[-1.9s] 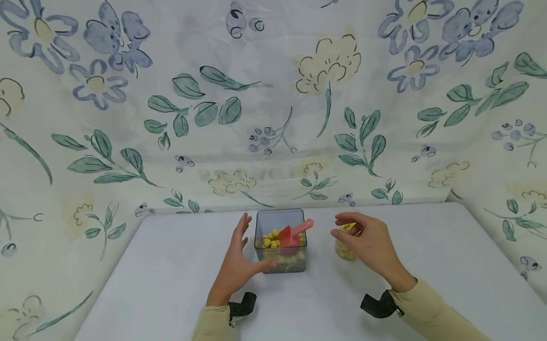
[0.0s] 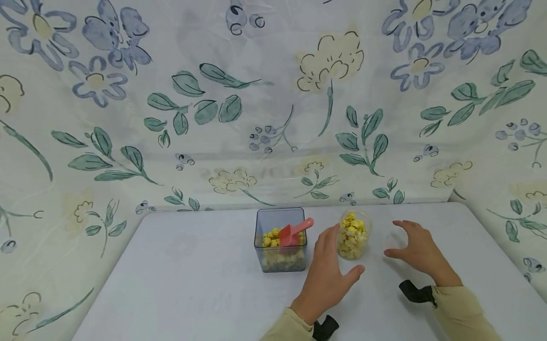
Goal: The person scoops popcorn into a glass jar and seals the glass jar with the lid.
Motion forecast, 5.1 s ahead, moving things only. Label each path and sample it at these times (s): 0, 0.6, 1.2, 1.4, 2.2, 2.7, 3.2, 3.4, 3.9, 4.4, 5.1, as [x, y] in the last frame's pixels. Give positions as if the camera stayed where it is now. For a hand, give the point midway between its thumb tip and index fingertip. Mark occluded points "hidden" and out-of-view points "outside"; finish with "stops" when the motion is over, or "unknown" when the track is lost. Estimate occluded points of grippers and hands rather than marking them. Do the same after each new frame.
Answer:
clear round jar lid: [397, 244] [397, 244] [396, 244] [396, 243] [390, 221] [386, 214] [379, 210] [375, 208] [370, 209] [367, 213] [358, 219]
left hand: [336, 242] [334, 231] stops
right hand: [373, 236] [376, 242] [378, 245] [378, 242] [368, 217] [366, 212] [356, 208] [353, 206] [354, 203] [348, 206] [341, 212]

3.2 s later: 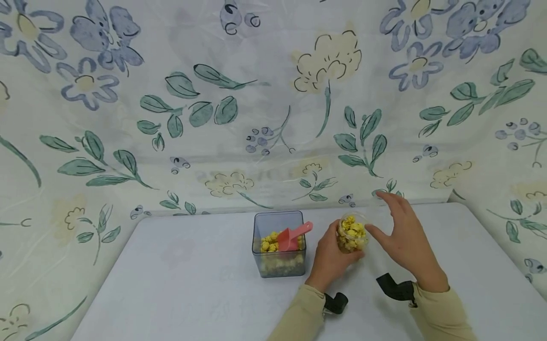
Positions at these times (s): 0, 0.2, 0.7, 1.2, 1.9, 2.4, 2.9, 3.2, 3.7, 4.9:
clear round jar lid: [379, 211] [375, 209] [370, 210] [367, 215] [358, 221] stops
right hand: [356, 210] [353, 208] [353, 205] [347, 208] [340, 214] [341, 227] [342, 231] [341, 232] [342, 234] [338, 220]

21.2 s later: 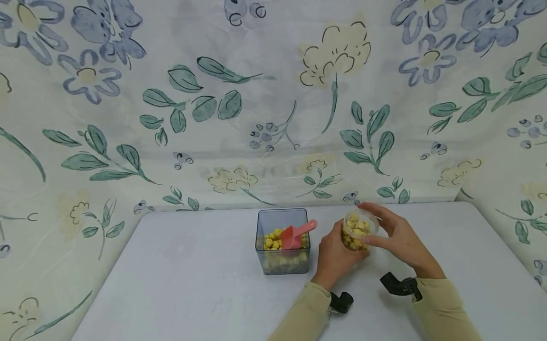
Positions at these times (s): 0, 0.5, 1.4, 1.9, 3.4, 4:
left hand: [343, 232] [343, 232] [343, 232] [343, 233] [337, 235] [329, 264]

